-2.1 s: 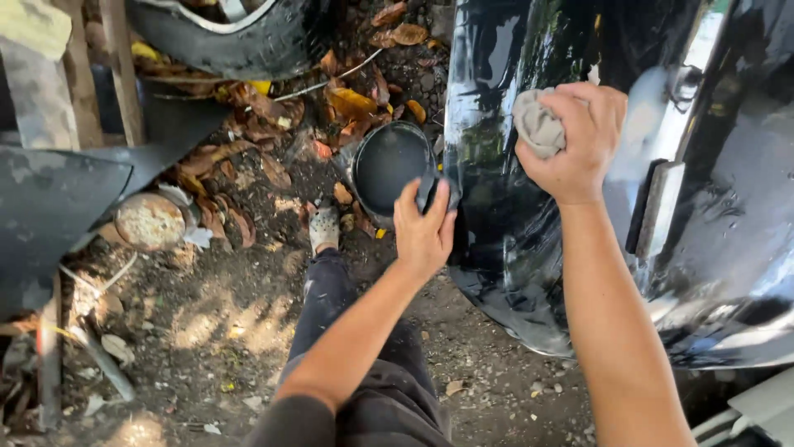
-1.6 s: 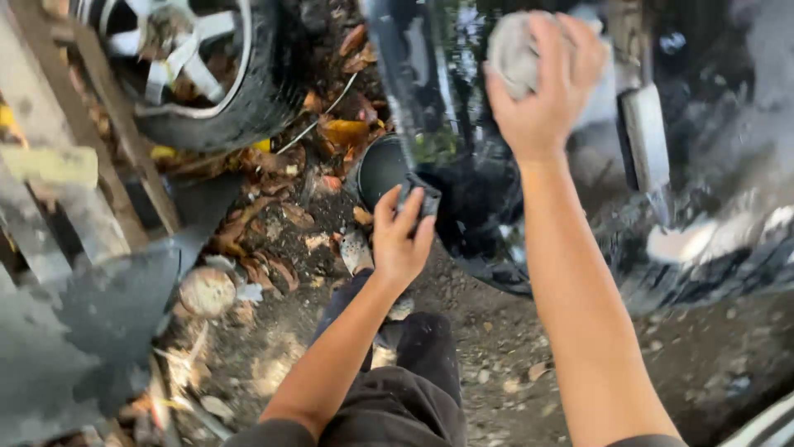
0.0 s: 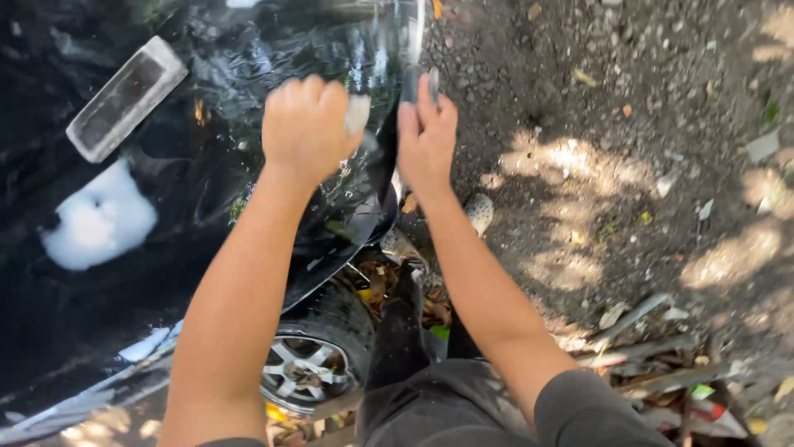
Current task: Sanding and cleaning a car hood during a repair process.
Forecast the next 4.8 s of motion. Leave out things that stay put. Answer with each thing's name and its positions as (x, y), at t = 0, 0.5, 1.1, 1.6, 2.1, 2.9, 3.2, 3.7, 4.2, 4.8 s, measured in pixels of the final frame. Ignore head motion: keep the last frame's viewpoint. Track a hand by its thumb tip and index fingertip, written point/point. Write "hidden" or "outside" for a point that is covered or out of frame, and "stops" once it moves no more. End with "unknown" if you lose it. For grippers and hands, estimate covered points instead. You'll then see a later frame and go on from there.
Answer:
light grey rag: (352, 115) (338, 47) (344, 48) (345, 54) (345, 58) (346, 49) (348, 50) (340, 49) (342, 51) (345, 54)
grey sandpaper sheet: (414, 86) (413, 81) (418, 88) (403, 135) (414, 70) (406, 102) (414, 100) (408, 155) (403, 101) (420, 71)
black sanding block: (423, 89) (422, 84) (426, 92) (420, 135) (426, 80) (415, 111) (421, 111) (412, 157) (414, 109) hidden
left hand: (353, 128)/(333, 109) (344, 70)/(332, 35) (352, 75)/(339, 44) (352, 75)/(339, 45) (348, 81)/(338, 50) (352, 74)/(339, 43) (352, 74)/(340, 44) (348, 74)/(334, 38) (349, 75)/(335, 43) (350, 78)/(338, 46)
right hand: (400, 125)/(419, 92) (406, 102)/(418, 74) (410, 108)/(420, 79) (405, 142)/(415, 109) (412, 94)/(427, 69) (406, 111)/(420, 85) (411, 103)/(418, 79) (426, 147)/(427, 134) (402, 119)/(415, 97) (415, 86)/(425, 58)

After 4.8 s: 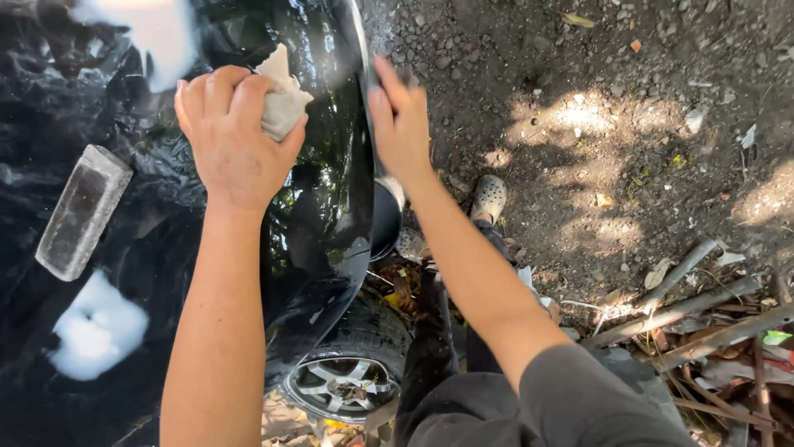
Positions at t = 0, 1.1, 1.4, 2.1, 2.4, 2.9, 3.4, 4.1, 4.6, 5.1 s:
light grey rag: (282, 99) (284, 95) (283, 97) (281, 87) (282, 85) (285, 92) (282, 94) (285, 98) (277, 33) (283, 39)
grey sandpaper sheet: (377, 84) (378, 112) (375, 85) (374, 79) (374, 78) (368, 145) (363, 156) (368, 122) (365, 28) (369, 23)
black sanding block: hidden (392, 119) (388, 92) (387, 87) (386, 86) (382, 151) (376, 154) (382, 124) (382, 39) (383, 28)
left hand: (296, 121)/(270, 95) (293, 117)/(270, 90) (296, 119)/(270, 92) (295, 110)/(269, 83) (296, 111)/(269, 82) (296, 115)/(272, 89) (295, 114)/(268, 89) (299, 115)/(271, 68) (289, 54)/(263, 37) (299, 59)/(276, 37)
right hand: (375, 104)/(380, 68) (376, 114)/(378, 82) (372, 91)/(377, 60) (379, 103)/(382, 74) (375, 109)/(378, 78) (372, 142)/(368, 108) (368, 157)/(366, 123) (370, 97)/(372, 63) (369, 69)/(372, 35) (365, 50)/(371, 21)

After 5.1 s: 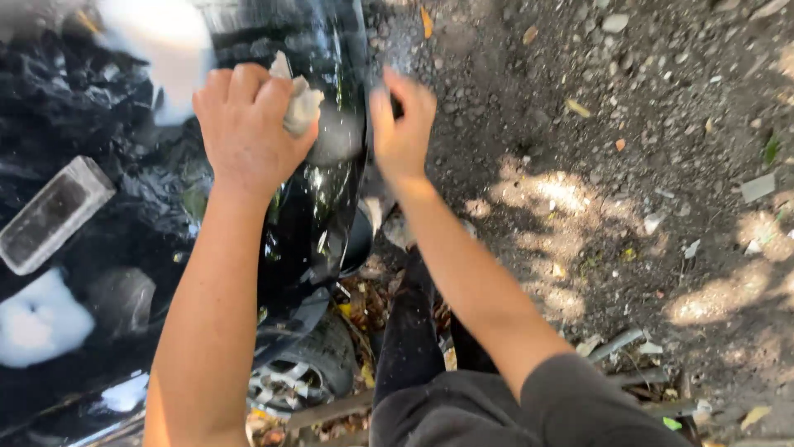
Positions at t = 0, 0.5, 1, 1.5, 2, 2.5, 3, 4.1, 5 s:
light grey rag: (296, 99) (302, 56) (308, 58) (311, 62) (312, 63) (309, 69) stops
grey sandpaper sheet: (383, 94) (367, 167) (378, 102) (380, 124) (377, 94) (382, 49) (379, 105) (375, 26) (363, 21)
black sanding block: (395, 102) (375, 163) (391, 104) (400, 128) (396, 103) (397, 48) (392, 104) (386, 24) (368, 11)
left hand: (307, 119)/(291, 98) (314, 77)/(295, 52) (316, 72)/(299, 54) (317, 78)/(303, 58) (314, 85)/(302, 58) (314, 90)/(300, 65) stops
right hand: (373, 116)/(386, 92) (371, 148)/(381, 122) (374, 133)/(383, 104) (381, 124)/(388, 99) (373, 109)/(381, 79) (378, 64)/(385, 35) (380, 98)/(385, 69) (374, 57)/(387, 23) (367, 40)/(375, 10)

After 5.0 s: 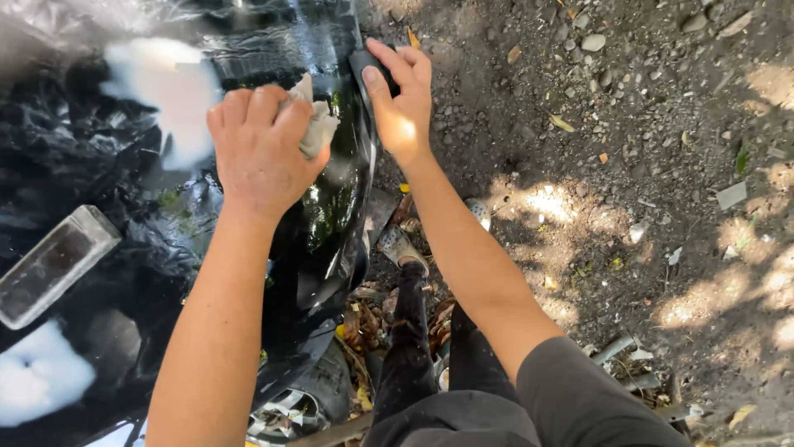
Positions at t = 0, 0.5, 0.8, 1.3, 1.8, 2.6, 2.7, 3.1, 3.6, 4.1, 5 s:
light grey rag: (314, 120) (319, 120) (317, 120) (316, 119) (320, 126) (262, 117) stops
grey sandpaper sheet: (366, 68) (380, 119) (376, 132) (379, 94) (383, 89) (476, 188) (484, 190) (468, 173) (418, 204) (327, 276) (314, 263)
black sanding block: (381, 73) (396, 122) (393, 133) (389, 98) (398, 90) (423, 214) (423, 214) (448, 196) (460, 188) (429, 146) (352, 214)
left hand: (319, 142)/(304, 119) (321, 139)/(304, 116) (318, 137)/(302, 117) (320, 145)/(305, 115) (321, 147)/(308, 124) (362, 166)/(321, 102) (406, 183)/(368, 137) (458, 184)/(449, 175) (412, 214)/(408, 209) (326, 284)/(318, 282) (314, 276)/(308, 275)
right hand: (370, 86)/(377, 57) (380, 120)/(383, 95) (378, 129)/(384, 102) (373, 112)/(383, 81) (385, 107)/(380, 81) (503, 180)/(501, 161) (514, 180)/(511, 159) (496, 166)/(490, 160) (461, 217)/(458, 215) (418, 173)/(424, 162) (353, 233)/(349, 220)

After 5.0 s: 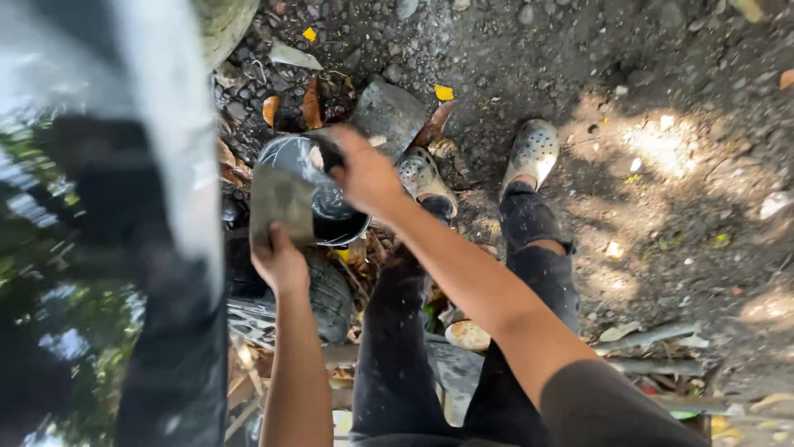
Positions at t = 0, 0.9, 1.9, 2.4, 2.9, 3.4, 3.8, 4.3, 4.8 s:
grey sandpaper sheet: (282, 207) (416, 147) (491, 118) (412, 149) hidden (373, 98) outside (391, 56) (330, 158)
black sanding block: (326, 151) (406, 165) (539, 118) hidden hidden hidden hidden hidden hidden
left hand: (278, 228)/(273, 222) (386, 168)/(382, 150) (323, 152)/(332, 168) (382, 287)/(377, 278) unknown
right hand: (334, 175)/(332, 151) (423, 173)/(443, 116) (481, 128)/(500, 74) (434, 107)/(402, 72) (270, 87)/outside (333, 171)/(319, 75) (333, 146)/(325, 40) (327, 141)/(330, 44) (320, 165)/(359, 92)

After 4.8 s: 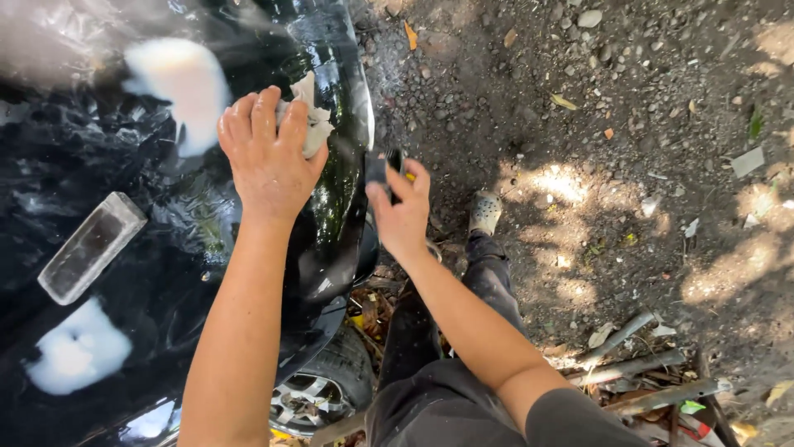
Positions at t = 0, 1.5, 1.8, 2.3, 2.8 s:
grey sandpaper sheet: (377, 171) (382, 108) (383, 115) (373, 98) (381, 112)
black sanding block: (392, 171) (388, 109) (388, 115) (386, 96) (394, 106)
right hand: (375, 173)/(384, 150) (373, 151)/(377, 121) (374, 147)/(376, 117) (376, 141)/(377, 110) (389, 114)/(387, 97)

